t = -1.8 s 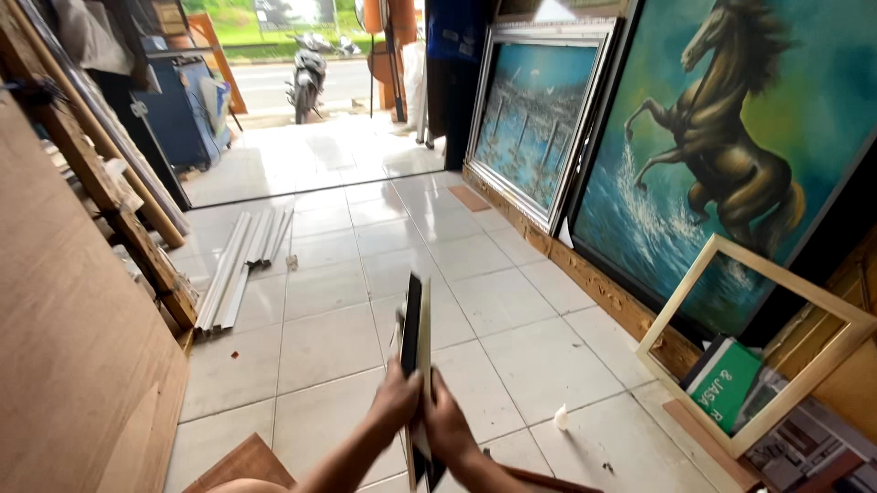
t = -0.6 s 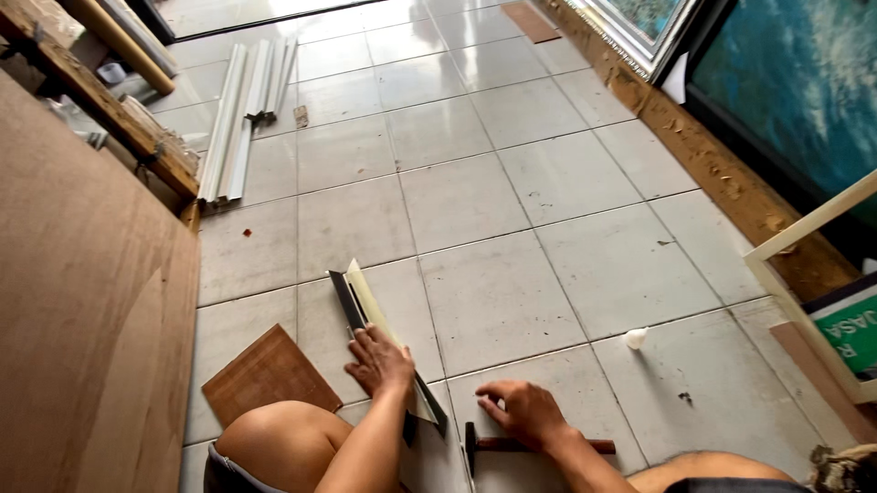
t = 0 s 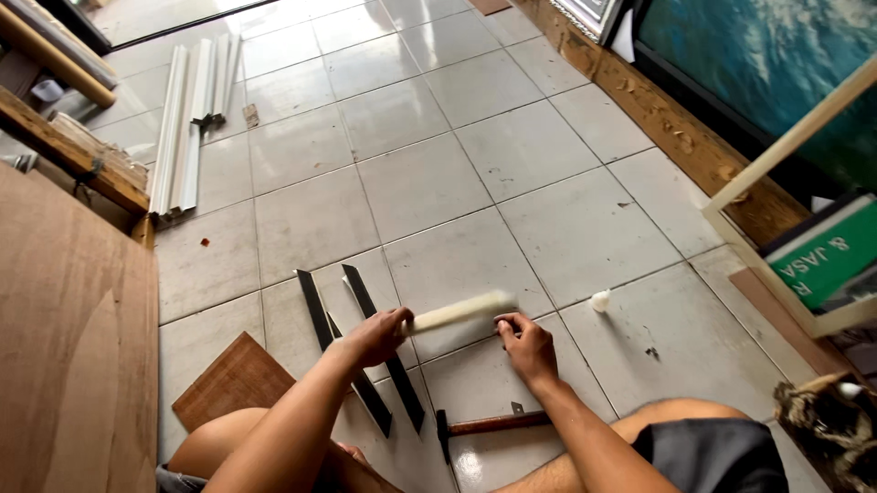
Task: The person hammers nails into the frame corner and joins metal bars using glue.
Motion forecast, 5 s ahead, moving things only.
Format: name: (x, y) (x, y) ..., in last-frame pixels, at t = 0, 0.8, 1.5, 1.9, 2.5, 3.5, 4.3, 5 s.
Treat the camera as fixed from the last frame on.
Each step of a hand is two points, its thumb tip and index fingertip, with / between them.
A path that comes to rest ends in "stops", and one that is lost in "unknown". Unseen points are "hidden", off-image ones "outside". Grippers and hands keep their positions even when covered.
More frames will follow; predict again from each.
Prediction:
long cream frame bar: (455, 314) (408, 328) (406, 312) (401, 308) (415, 305) (408, 298) (408, 298) (413, 305)
short cream frame bar: hidden (276, 353) (276, 353) (276, 353) (276, 353) (372, 270) (461, 263) (500, 249)
left hand: (402, 337)/(407, 322) (427, 344)/(435, 320) (481, 338)/(474, 327) (455, 306)/(450, 309) (411, 329)/(404, 323) (371, 237)/(409, 243) (453, 253)/(474, 255) (495, 323)/(489, 302)
right hand: (504, 324)/(495, 323) (488, 339)/(482, 350) (506, 300)/(470, 319) (475, 322)/(474, 307) (491, 325)/(506, 347) (408, 339)/(391, 333) (484, 306)/(481, 295) (509, 299)/(513, 300)

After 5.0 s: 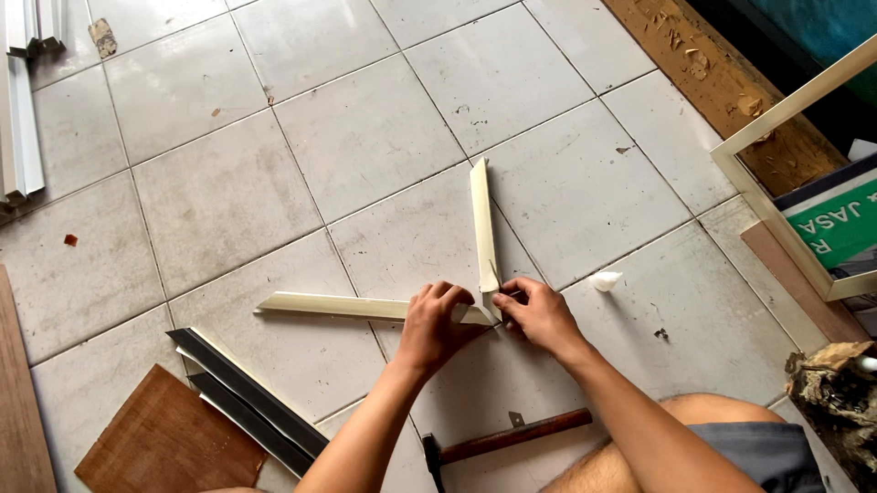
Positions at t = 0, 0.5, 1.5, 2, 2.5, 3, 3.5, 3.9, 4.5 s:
long cream frame bar: (373, 307) (368, 313) (364, 315) (361, 340) stops
short cream frame bar: (485, 240) (481, 242) (480, 237) (463, 243) (459, 241) (456, 240) (456, 244) stops
right hand: (497, 297)/(500, 294) (490, 300)/(501, 323) (484, 304)/(498, 331) (477, 309)/(497, 327) (482, 319)/(485, 336) (470, 322)/(481, 334) (540, 351)/(533, 355) (501, 335)/(490, 336) (496, 333)/(487, 341)

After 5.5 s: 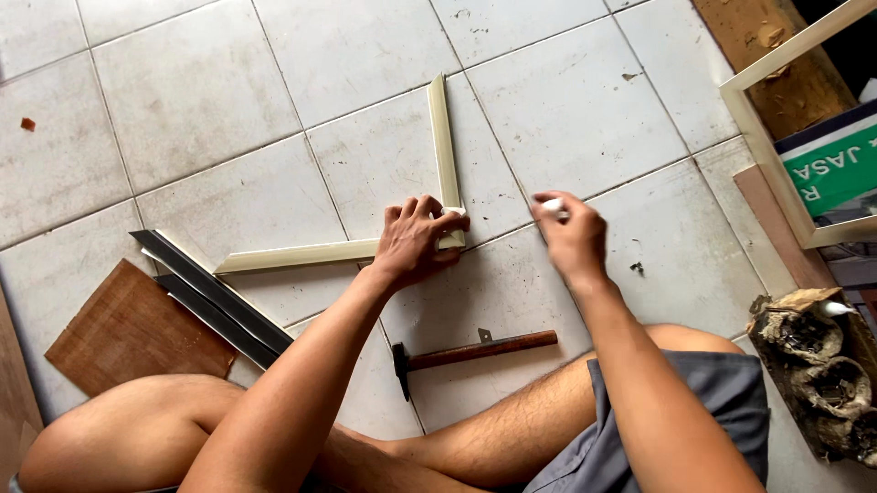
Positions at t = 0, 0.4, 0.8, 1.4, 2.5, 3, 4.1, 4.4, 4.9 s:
small white glue bottle: (554, 208) (498, 237) (497, 245) (491, 255) stops
right hand: (534, 209)/(535, 197) (487, 248)/(500, 237) (492, 261)/(497, 247) (487, 264)/(498, 255) stops

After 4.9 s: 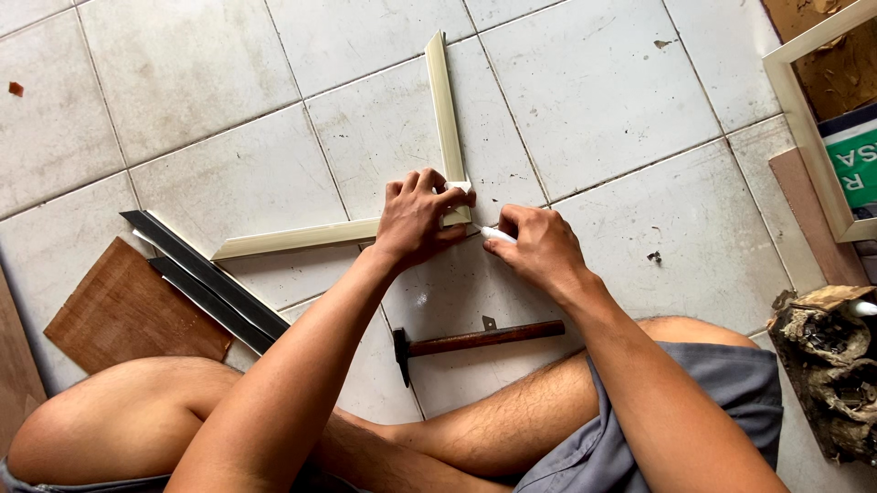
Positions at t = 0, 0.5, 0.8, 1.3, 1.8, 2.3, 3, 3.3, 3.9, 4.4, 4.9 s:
long cream frame bar: (341, 231) (341, 232) (341, 232) (341, 232) (340, 230) (342, 229) (340, 222) (340, 226) (344, 247) (338, 252) (335, 187)
short cream frame bar: (445, 126) (445, 125) (445, 124) (448, 125) (452, 128) (452, 129) (464, 135) (473, 152) (487, 179) (481, 203) (544, 195)
small white glue bottle: (497, 236) (498, 235) (498, 234) (587, 163) (584, 170) stops
left hand: (462, 230)/(465, 202) (462, 229)/(464, 204) (463, 229)/(465, 203) (463, 229)/(464, 204) (463, 234)/(463, 205) (465, 235)/(462, 206) (463, 240)/(461, 212) (467, 249)/(469, 225) (446, 266)/(446, 229) (431, 306)/(404, 296) (429, 251)/(401, 237)
right hand: (490, 245)/(507, 240) (490, 245)/(507, 240) (487, 243)/(506, 238) (577, 173)/(594, 159) (478, 247)/(482, 215) (482, 236)/(480, 210) (502, 210)/(499, 197) (503, 216)/(498, 203) (512, 244)/(493, 231) (476, 268)/(465, 251) (459, 283)/(470, 251)

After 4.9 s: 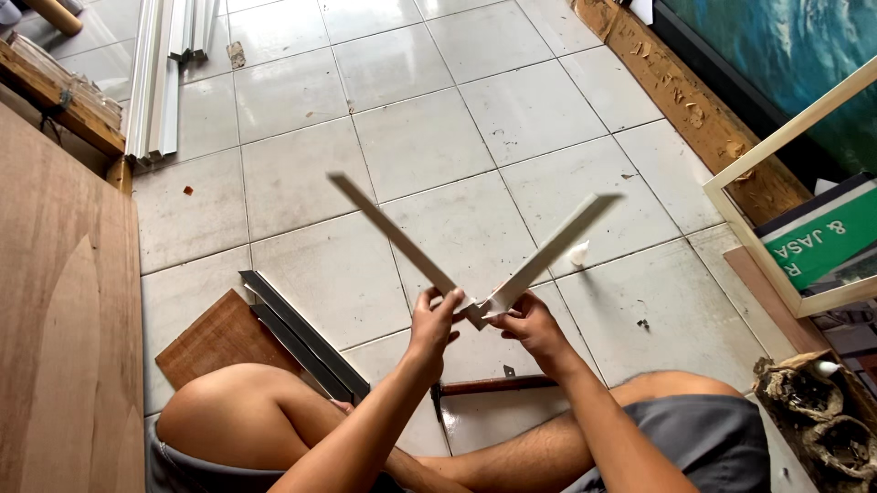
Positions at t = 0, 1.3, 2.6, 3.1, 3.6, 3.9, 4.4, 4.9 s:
long cream frame bar: (404, 246) (391, 177) (404, 207) (402, 262) (400, 269) (399, 270) (399, 245) (393, 200)
short cream frame bar: (545, 256) (568, 349) (564, 263) (521, 251) (516, 256) (515, 257) (528, 239) (567, 251)
left hand: (466, 288)/(444, 287) (466, 274)/(456, 257) (470, 279)/(461, 272) (461, 279)/(454, 286) (457, 284)/(451, 290) (455, 285)/(450, 292) (464, 277)/(454, 277) (467, 274)/(455, 268)
right hand: (486, 320)/(494, 300) (489, 313)/(478, 280) (492, 293)/(495, 287) (485, 276)/(477, 297) (478, 281)/(474, 301) (476, 284)/(471, 304) (485, 275)/(476, 295) (479, 299)/(476, 310)

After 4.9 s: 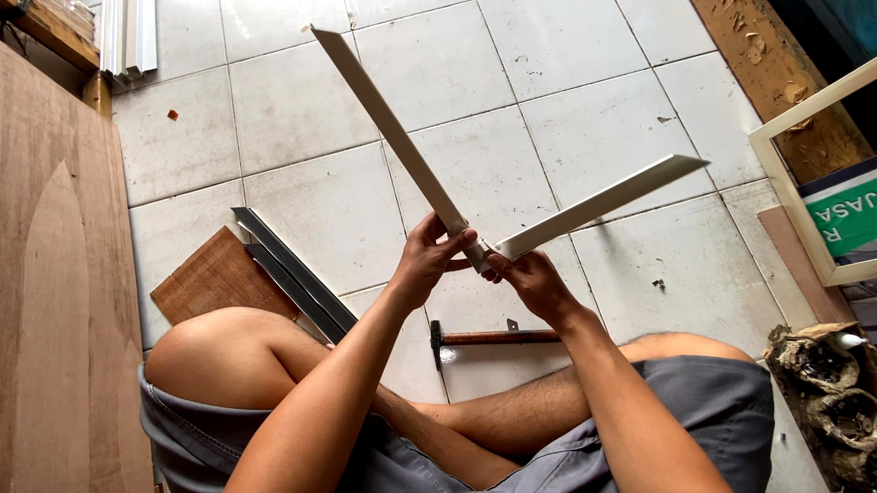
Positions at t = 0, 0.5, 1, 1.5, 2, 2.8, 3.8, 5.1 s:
long cream frame bar: (397, 141) (400, 121) (427, 106) (422, 111) (391, 116) (399, 113) (418, 111) (454, 121)
short cream frame bar: (591, 210) (594, 280) (591, 302) (584, 320) (553, 333) (545, 355) (551, 341) (539, 348)
small white glue bottle: (599, 208) (599, 208) (599, 208) (599, 208) (599, 208) (599, 208) (599, 208) (521, 262)
left hand: (477, 230)/(464, 222) (480, 233)/(453, 192) (474, 226)/(470, 188) (489, 273)/(478, 202) (503, 280)/(492, 214) (494, 284)/(492, 237) (486, 282)/(479, 239) (479, 287)/(481, 246)
right hand: (488, 257)/(483, 268) (483, 258)/(485, 245) (485, 256)/(488, 238) (493, 253)/(499, 231) (488, 256)/(489, 234) (489, 268)/(499, 248) (505, 267)/(489, 243) (507, 269)/(505, 265)

